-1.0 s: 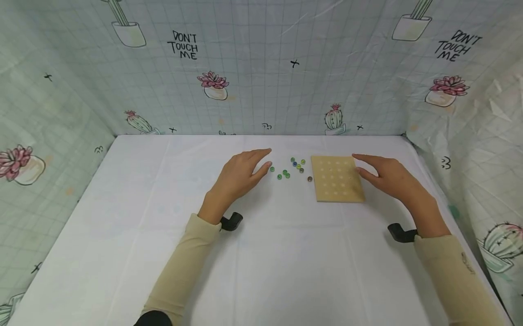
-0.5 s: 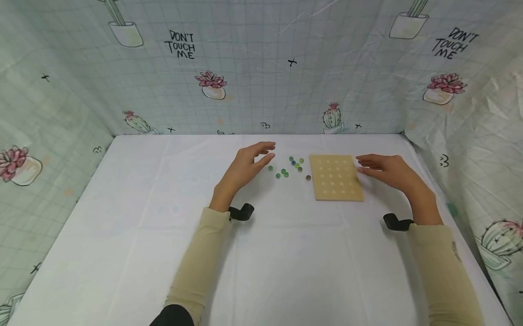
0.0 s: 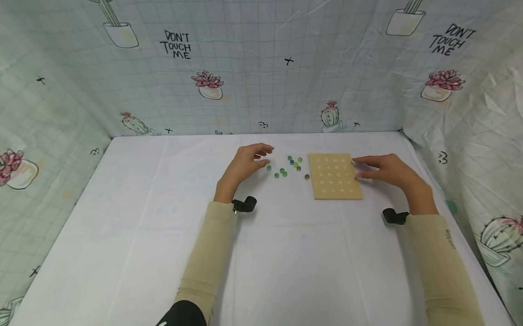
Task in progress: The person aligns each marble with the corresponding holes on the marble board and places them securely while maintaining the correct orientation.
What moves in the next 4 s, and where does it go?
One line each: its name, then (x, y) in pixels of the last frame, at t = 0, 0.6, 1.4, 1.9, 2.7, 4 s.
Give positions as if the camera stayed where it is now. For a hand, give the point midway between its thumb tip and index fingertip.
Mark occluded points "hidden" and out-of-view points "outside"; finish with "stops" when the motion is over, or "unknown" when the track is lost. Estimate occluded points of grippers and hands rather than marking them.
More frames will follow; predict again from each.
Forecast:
green glass marble: (269, 168) (269, 168) (269, 166) (270, 166) (269, 167) (294, 155)
left hand: (269, 156) (267, 166) (268, 166) (269, 166) (269, 167) (293, 156)

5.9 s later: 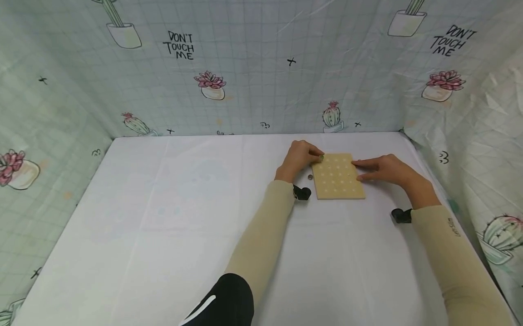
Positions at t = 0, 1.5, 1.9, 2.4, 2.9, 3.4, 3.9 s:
left hand: (321, 158) (284, 149) (281, 155) (285, 167) (298, 171) (311, 176) (312, 178)

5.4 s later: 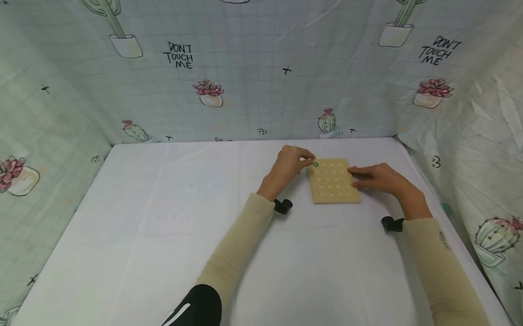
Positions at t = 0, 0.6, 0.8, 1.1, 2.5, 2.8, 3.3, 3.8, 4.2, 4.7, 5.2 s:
dark brown marble: (315, 159) (325, 158) (325, 161) stops
left hand: (314, 161) (325, 159) (326, 161) (326, 162) (326, 162) (326, 161) (325, 160) (307, 154) (288, 152) (270, 158) (274, 173)

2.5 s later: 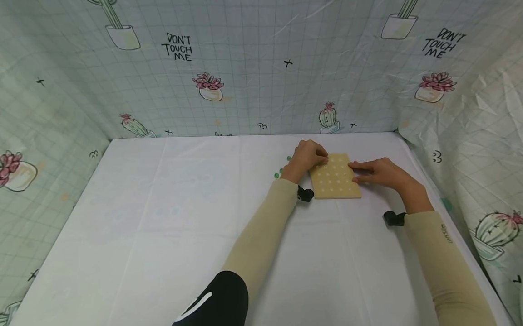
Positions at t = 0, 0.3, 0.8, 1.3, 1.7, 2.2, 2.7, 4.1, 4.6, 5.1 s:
left hand: (327, 157) (327, 157) (326, 155) (308, 149) (289, 148) (271, 153) (275, 169) (276, 177) stops

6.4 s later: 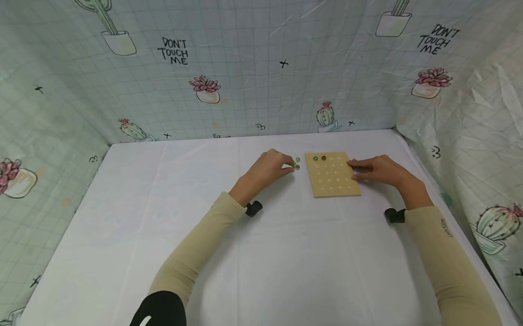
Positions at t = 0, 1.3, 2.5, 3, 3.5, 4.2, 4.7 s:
green glass marble: (293, 167) (315, 163) (334, 152) (332, 155) stops
left hand: (293, 170) (315, 166) (333, 153) stops

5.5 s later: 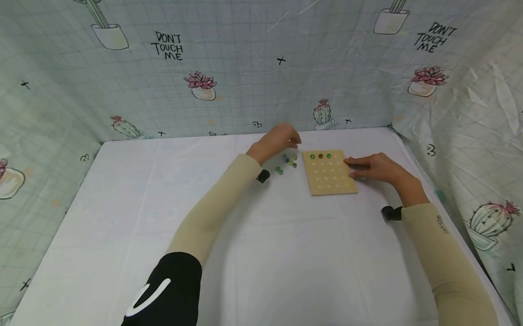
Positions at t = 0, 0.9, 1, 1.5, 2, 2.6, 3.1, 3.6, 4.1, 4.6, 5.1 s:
light green glass marble: (280, 172) (280, 172) (280, 172) (280, 172) (281, 172) (282, 171) (283, 170) (288, 166) (296, 165) (305, 160) (309, 155)
left hand: (297, 146) (274, 167) (273, 169) (277, 175) (285, 171) (281, 174) (283, 173) (288, 171) (295, 169) (305, 164) (308, 158)

